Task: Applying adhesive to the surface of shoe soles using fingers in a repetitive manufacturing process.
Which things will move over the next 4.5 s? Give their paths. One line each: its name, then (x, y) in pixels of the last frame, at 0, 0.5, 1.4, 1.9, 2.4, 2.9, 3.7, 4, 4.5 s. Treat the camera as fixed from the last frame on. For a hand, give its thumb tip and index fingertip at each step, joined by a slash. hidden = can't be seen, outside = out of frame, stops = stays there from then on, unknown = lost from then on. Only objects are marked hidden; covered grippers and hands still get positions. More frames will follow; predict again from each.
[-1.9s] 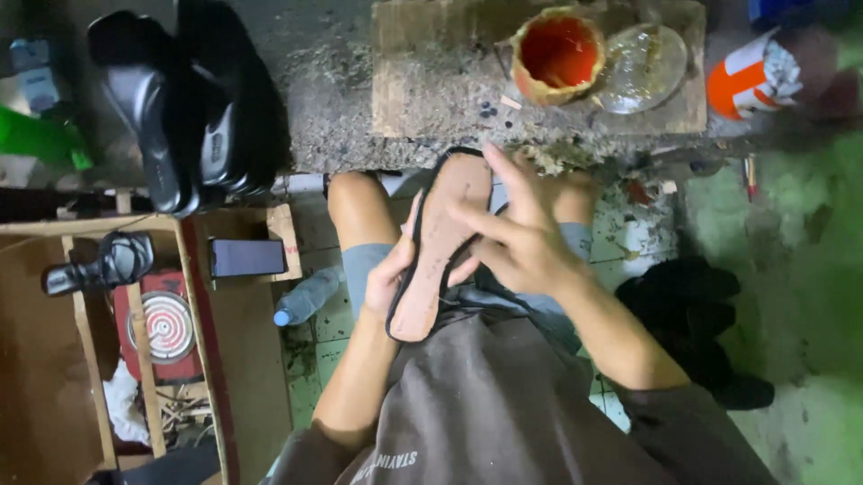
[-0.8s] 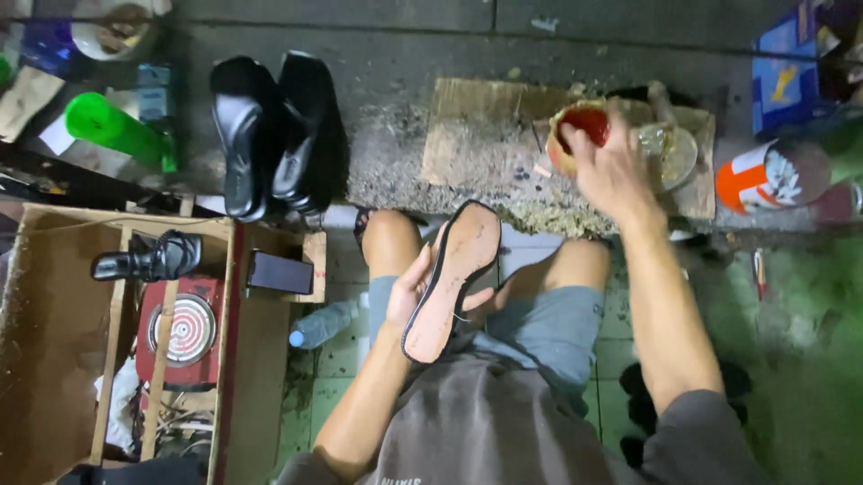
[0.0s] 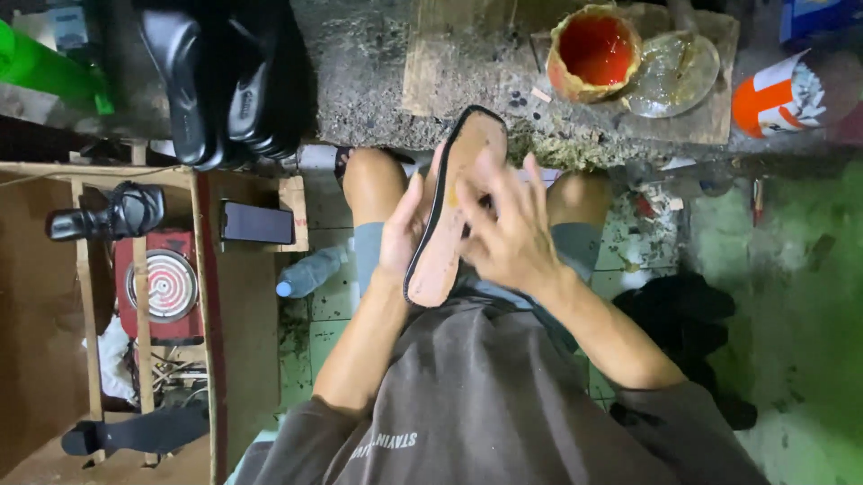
tan shoe sole with black edging: (452, 209) (452, 209) (408, 152) (437, 229) (431, 244) (435, 258) (430, 243) (440, 211) (457, 214)
left hand: (409, 170)/(451, 144) (410, 165)/(457, 145) (387, 161)/(361, 118) (397, 204)/(452, 168) (408, 248)/(450, 179) (416, 258)/(459, 194) (422, 203)/(460, 200) (413, 199)/(446, 164) (416, 245)/(449, 176)
right hand: (452, 243)/(452, 179) (460, 255)/(433, 209) (430, 265)/(478, 182) (595, 45)/(605, 31) (544, 236)/(505, 226) (484, 228)/(470, 176) (579, 82)/(561, 46) (616, 35)/(585, 58) (473, 237)/(468, 178)

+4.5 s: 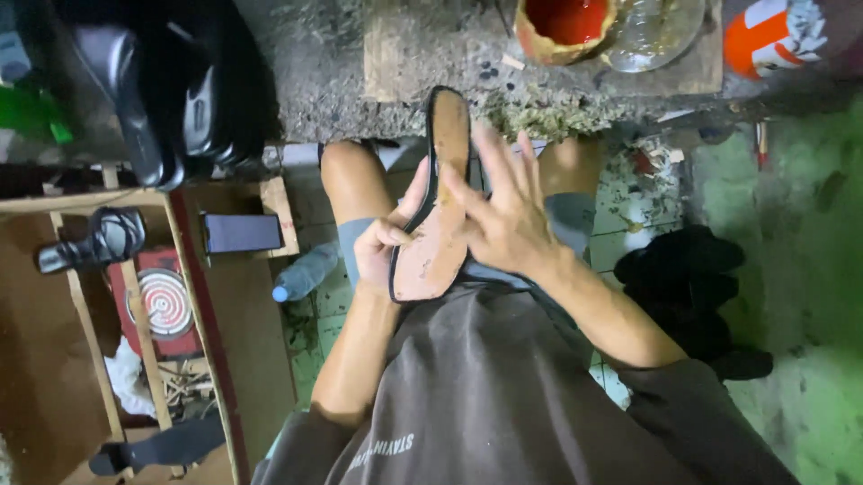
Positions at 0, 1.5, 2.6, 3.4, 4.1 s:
tan shoe sole with black edging: (437, 202) (396, 213) (442, 265) (451, 224) (442, 194)
left hand: (396, 239)/(425, 162) (367, 194)/(386, 158) (414, 254)/(437, 220) (438, 219)/(447, 171) (428, 180)/(436, 134)
right hand: (450, 229)/(438, 166) outside (597, 97)/(576, 68) (460, 286)/(446, 241) (456, 236)/(441, 207)

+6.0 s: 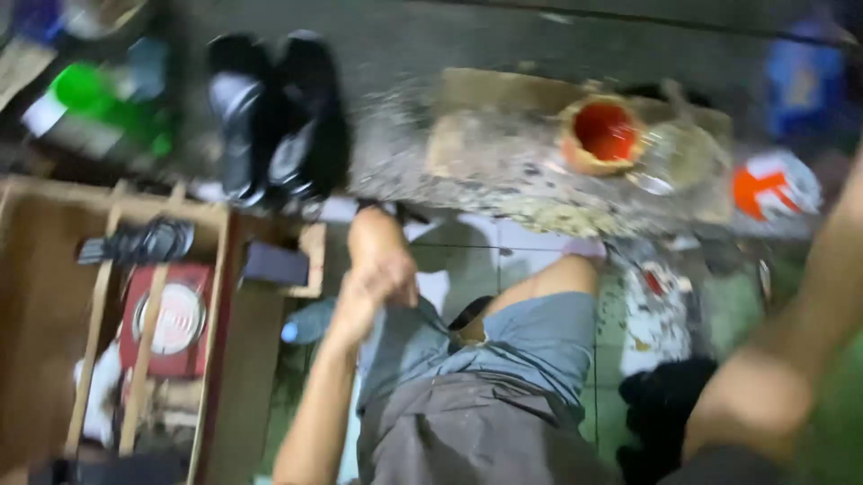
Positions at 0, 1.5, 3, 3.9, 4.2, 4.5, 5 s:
black-topped shoe sole with tan underside: (243, 119) (244, 105) (396, 230) hidden hidden hidden hidden
black-topped shoe sole with tan underside: hidden hidden (245, 125) (245, 125) (245, 125) (245, 125) (243, 102)
left hand: (396, 274)/(404, 268) (279, 147)/(265, 134) (445, 289)/(427, 271) (406, 245)/(393, 278) (400, 243)/(387, 275) (390, 240)/(394, 246) (269, 129)/(245, 113)

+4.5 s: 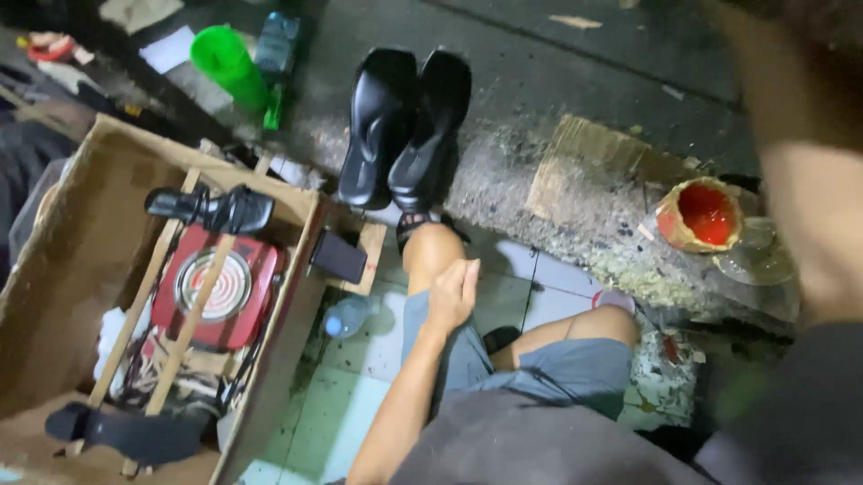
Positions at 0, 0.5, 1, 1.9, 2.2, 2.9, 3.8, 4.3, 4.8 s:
black-topped shoe sole with tan underside: (378, 127) (375, 102) (485, 296) (556, 362) (577, 367) (568, 334) (563, 309) (543, 286) (534, 364)
left hand: (476, 265)/(475, 270) (389, 132)/(369, 111) (476, 287)/(514, 239) (543, 368)/(567, 302) (565, 384)/(598, 313) (551, 281)/(584, 284) (556, 277)/(582, 269) (541, 284)/(504, 232) (514, 326)/(564, 307)
right hand: outside/(619, 26) (548, 348)/(559, 311) (748, 255)/(752, 220) (595, 350)/(617, 302) (593, 355)/(595, 303) (554, 383)/(554, 343) (549, 399)/(531, 358) (537, 384)/(597, 312) (708, 215)/(756, 190)

